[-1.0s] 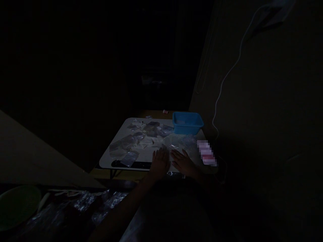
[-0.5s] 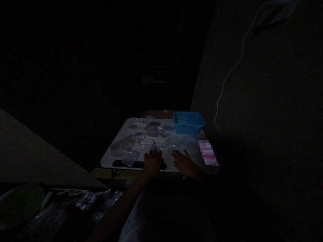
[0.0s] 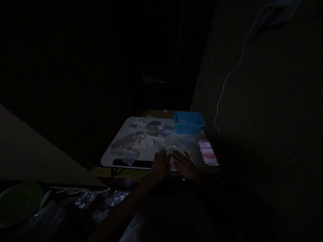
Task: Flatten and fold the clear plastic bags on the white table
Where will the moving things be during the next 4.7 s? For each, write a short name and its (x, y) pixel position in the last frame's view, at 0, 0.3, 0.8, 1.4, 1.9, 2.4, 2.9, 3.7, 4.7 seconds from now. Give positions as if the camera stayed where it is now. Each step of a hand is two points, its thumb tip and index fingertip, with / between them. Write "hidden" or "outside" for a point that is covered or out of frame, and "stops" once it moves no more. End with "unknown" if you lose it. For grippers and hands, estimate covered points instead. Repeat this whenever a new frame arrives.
left hand: (170, 165)/(171, 155) (172, 166)/(173, 156) (167, 163)/(167, 154) (160, 152)/(162, 148) (160, 149)/(161, 143) (168, 160)/(169, 153) (168, 161)/(169, 154) (165, 163)/(167, 156) (164, 161)/(164, 153)
right hand: (173, 164)/(170, 156) (176, 162)/(172, 153) (172, 158)/(169, 150) (172, 159)/(168, 155) (170, 161)/(166, 154) (178, 155)/(174, 146) (178, 161)/(172, 160) stops

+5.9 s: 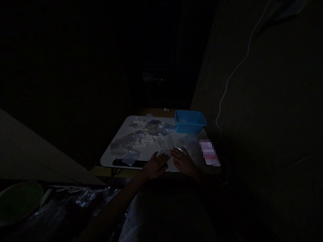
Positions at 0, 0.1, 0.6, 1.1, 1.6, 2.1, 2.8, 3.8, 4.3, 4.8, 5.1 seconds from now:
left hand: (167, 168)/(171, 158) (166, 166)/(170, 156) (160, 156)/(162, 152) (158, 155)/(162, 149) (162, 161)/(165, 152) (162, 160)/(164, 152) (159, 153)/(161, 146) (159, 152)/(161, 145) (162, 158)/(165, 151) (154, 162)/(160, 152) (152, 173)/(162, 165)
right hand: (174, 161)/(168, 155) (174, 161)/(168, 155) (173, 160)/(169, 155) (173, 160)/(168, 155) (174, 160)/(169, 155) (173, 160)/(168, 155) (173, 162)/(168, 156) (172, 163)/(167, 154) (173, 160)/(169, 152) (185, 163)/(178, 152) (191, 178)/(180, 163)

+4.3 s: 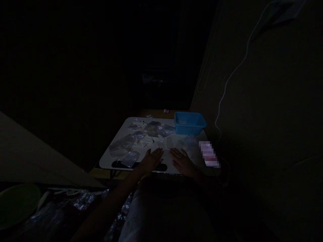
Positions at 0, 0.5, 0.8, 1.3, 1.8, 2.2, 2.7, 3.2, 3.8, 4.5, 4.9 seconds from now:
left hand: (162, 160)/(165, 153) (154, 164)/(160, 154) (152, 175)/(161, 167) (160, 170)/(165, 167) (159, 158)/(161, 157) (159, 153)/(159, 154) (160, 156)/(159, 151) (160, 159)/(159, 150) (159, 157)/(161, 152) (160, 158)/(162, 155) (161, 160)/(161, 157)
right hand: (173, 162)/(168, 153) (185, 165)/(178, 153) (191, 180)/(180, 165) (182, 170)/(178, 168) (182, 157)/(181, 159) (182, 155)/(180, 154) (183, 154)/(181, 150) (182, 154)/(181, 149) (183, 158)/(182, 150) (183, 158)/(183, 149) (183, 161)/(184, 151)

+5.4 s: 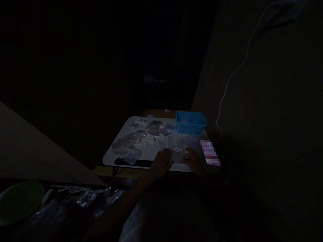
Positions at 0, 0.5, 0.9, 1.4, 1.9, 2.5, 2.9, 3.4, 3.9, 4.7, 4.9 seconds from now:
clear plastic bag: (174, 156) (172, 155) (173, 155) (171, 155) (172, 155) (172, 158) (172, 161) (171, 162) (171, 161) stops
left hand: (172, 162)/(172, 152) (171, 163)/(169, 152) (171, 162)/(167, 152) (172, 161)/(172, 151) (167, 164)/(166, 151) (164, 172)/(165, 158) (162, 171)/(165, 160) (158, 168)/(164, 163) (158, 166)/(163, 163) (160, 157)/(160, 152) (158, 155)/(159, 150)
right hand: (183, 159)/(183, 150) (170, 161)/(167, 152) (176, 161)/(176, 152) (170, 161)/(169, 151) (179, 162)/(178, 152) (179, 175)/(177, 158) (180, 173)/(177, 166) (182, 172)/(177, 168) (184, 169)/(178, 166) (182, 158)/(181, 160) (181, 156)/(180, 158)

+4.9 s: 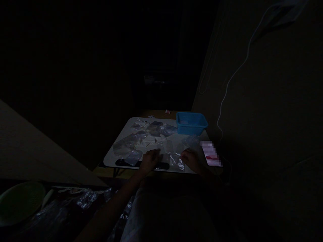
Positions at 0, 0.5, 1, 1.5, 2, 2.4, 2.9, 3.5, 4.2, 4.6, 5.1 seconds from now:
clear plastic bag: (172, 160) (171, 150) (171, 153) (173, 155) (173, 154) (173, 155) (172, 154) stops
left hand: (159, 155)/(160, 151) (160, 153)/(160, 156) (160, 153)/(159, 152) (162, 157)/(163, 149) (160, 158)/(163, 150) (168, 157)/(171, 150) (168, 159)/(166, 150) (167, 158)/(166, 148) (168, 158)/(166, 148) (168, 158)/(165, 148) (169, 153)/(169, 145)
right hand: (182, 157)/(181, 159) (182, 152)/(181, 146) (182, 160)/(180, 154) (184, 158)/(183, 154) (184, 156)/(182, 153) (184, 157)/(182, 154) (184, 157)/(182, 153) (171, 160)/(168, 151) (173, 158)/(175, 149) (174, 155)/(176, 147) (174, 155)/(177, 147)

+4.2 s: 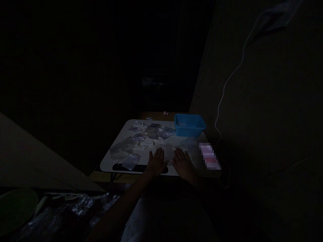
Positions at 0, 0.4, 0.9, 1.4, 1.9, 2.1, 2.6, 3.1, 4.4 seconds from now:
clear plastic bag: (169, 155) (170, 155) (170, 155) (168, 155) (169, 155) (168, 157) (173, 161) (170, 157) (171, 158)
left hand: (167, 160)/(165, 151) (167, 161)/(164, 151) (168, 156)/(167, 148) (161, 155)/(161, 147) (175, 168)/(174, 157) (173, 175)/(173, 160) (169, 162)/(173, 163) (165, 153)/(167, 153) (160, 153)/(164, 149)
right hand: (172, 161)/(174, 152) (173, 157)/(175, 149) (173, 157)/(176, 149) (173, 157)/(175, 149) (180, 153)/(179, 146) (182, 152)/(180, 145) (184, 149)/(179, 146) (175, 156)/(174, 157) (179, 153)/(178, 150)

